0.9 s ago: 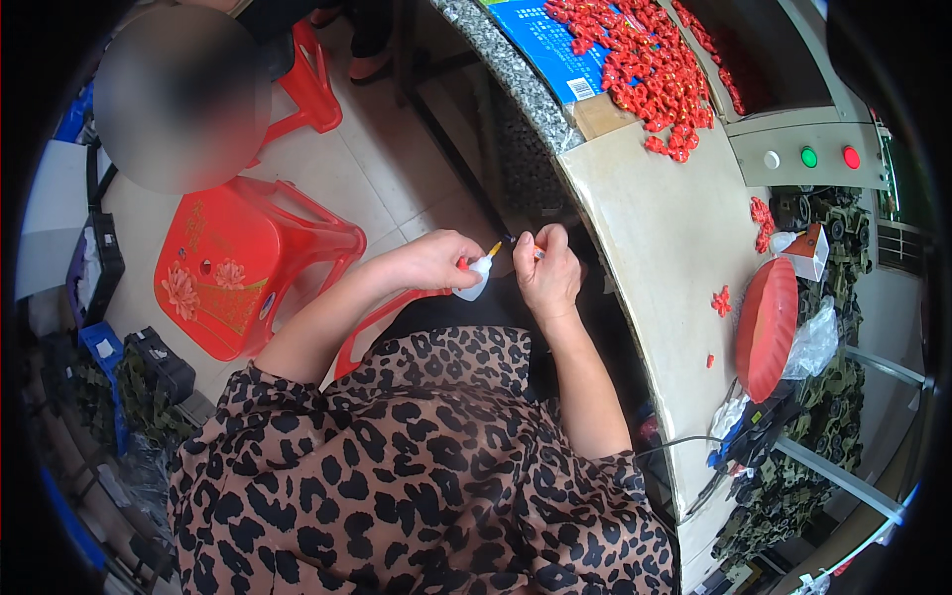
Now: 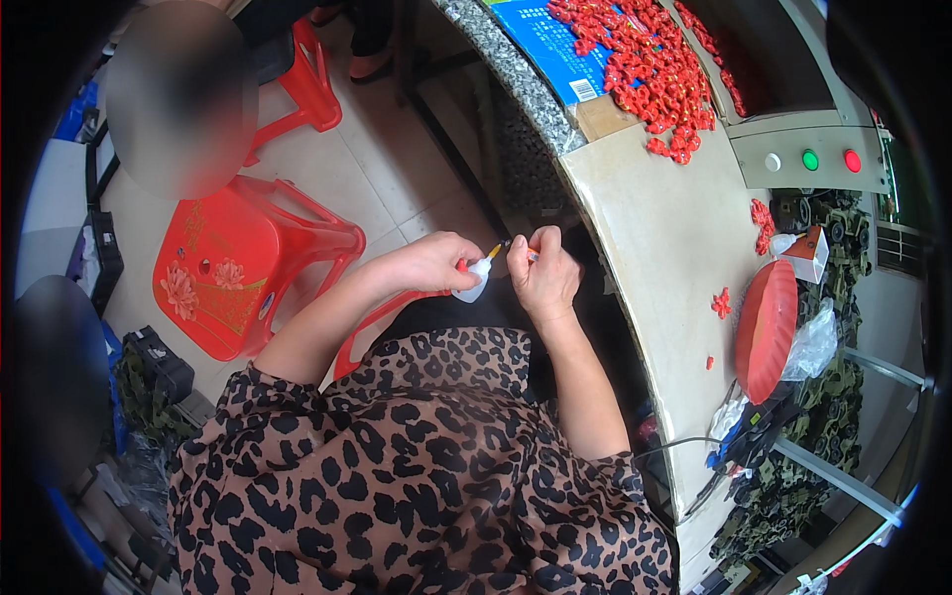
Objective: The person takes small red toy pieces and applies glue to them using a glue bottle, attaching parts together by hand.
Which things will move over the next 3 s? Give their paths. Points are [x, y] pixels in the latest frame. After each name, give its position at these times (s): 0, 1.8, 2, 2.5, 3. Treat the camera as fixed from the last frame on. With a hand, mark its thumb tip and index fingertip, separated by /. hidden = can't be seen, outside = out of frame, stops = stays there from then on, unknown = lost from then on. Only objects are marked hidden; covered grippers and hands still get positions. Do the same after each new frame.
small white glue bottle with yellow nozzle: [474, 278] [683, 408] [695, 502] [689, 496] [704, 433]
small red toy piece: [463, 265] [690, 405] [686, 377] [678, 325] [677, 325]
left hand: [477, 283]/[475, 279] [686, 422]/[699, 407] [687, 393]/[692, 379] [681, 326]/[684, 320] [682, 316]/[683, 316]
right hand: [518, 240]/[539, 246] [667, 426]/[683, 409] [692, 513]/[703, 488] [686, 508]/[700, 478] [723, 432]/[707, 417]

